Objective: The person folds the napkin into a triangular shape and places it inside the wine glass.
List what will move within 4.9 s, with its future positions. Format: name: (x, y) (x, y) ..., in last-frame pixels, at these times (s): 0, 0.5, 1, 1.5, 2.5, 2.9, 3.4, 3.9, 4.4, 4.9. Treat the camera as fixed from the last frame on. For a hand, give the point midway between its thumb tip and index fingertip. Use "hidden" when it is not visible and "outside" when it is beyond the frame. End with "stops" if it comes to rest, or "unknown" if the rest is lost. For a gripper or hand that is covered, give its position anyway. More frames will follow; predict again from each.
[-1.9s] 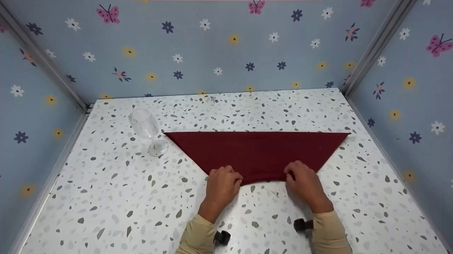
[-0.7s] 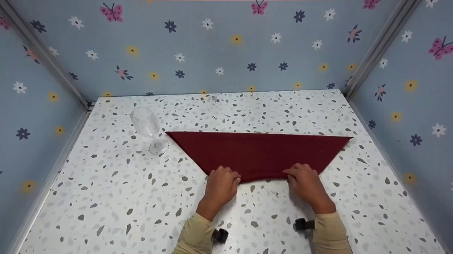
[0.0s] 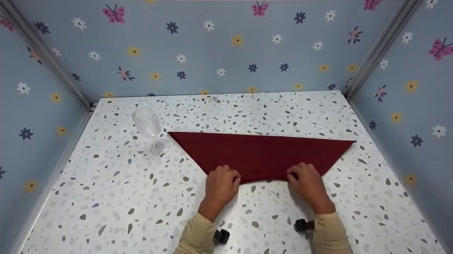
left hand: (234, 175) (234, 177) (232, 174) (232, 176) (230, 175) (228, 173) stops

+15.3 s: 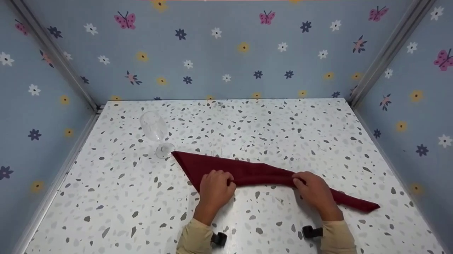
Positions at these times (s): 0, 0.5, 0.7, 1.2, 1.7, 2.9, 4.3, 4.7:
left hand: (227, 178) (227, 179) (227, 179) (225, 177) (226, 181) (227, 173) (228, 167) (231, 165)
right hand: (288, 175) (288, 176) (289, 176) (290, 177) (288, 178) (290, 173) (285, 169) (279, 169)

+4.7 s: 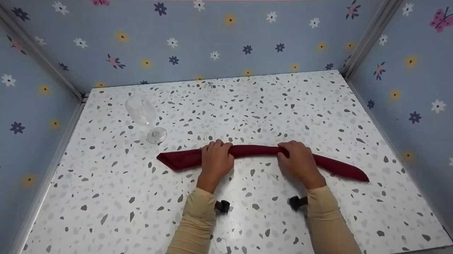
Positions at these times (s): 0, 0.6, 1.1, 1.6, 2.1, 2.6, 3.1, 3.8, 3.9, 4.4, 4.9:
left hand: (225, 145) (242, 145) (246, 149) (243, 152) (242, 146) (242, 141) (243, 138) (250, 139) (253, 139) (258, 144) (253, 148)
right hand: (273, 145) (269, 145) (266, 151) (265, 151) (268, 145) (269, 143) (269, 142) (272, 141) (272, 141) (267, 142) (264, 144)

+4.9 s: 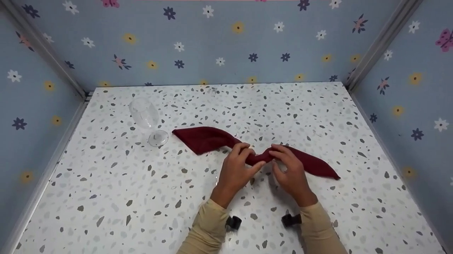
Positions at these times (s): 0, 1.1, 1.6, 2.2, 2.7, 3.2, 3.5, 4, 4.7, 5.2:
dark red cloth napkin: (256, 158) (238, 152) (240, 147) (249, 145) (255, 146) (256, 147) (253, 150) (263, 145) (271, 144) (275, 142)
left hand: (254, 156) (236, 149) (234, 147) (234, 149) (234, 149) (236, 144) (240, 144) (239, 145) (237, 145) (243, 149)
right hand: (266, 153) (265, 157) (261, 159) (259, 156) (259, 155) (262, 155) (262, 154) (261, 152) (268, 152) (276, 146)

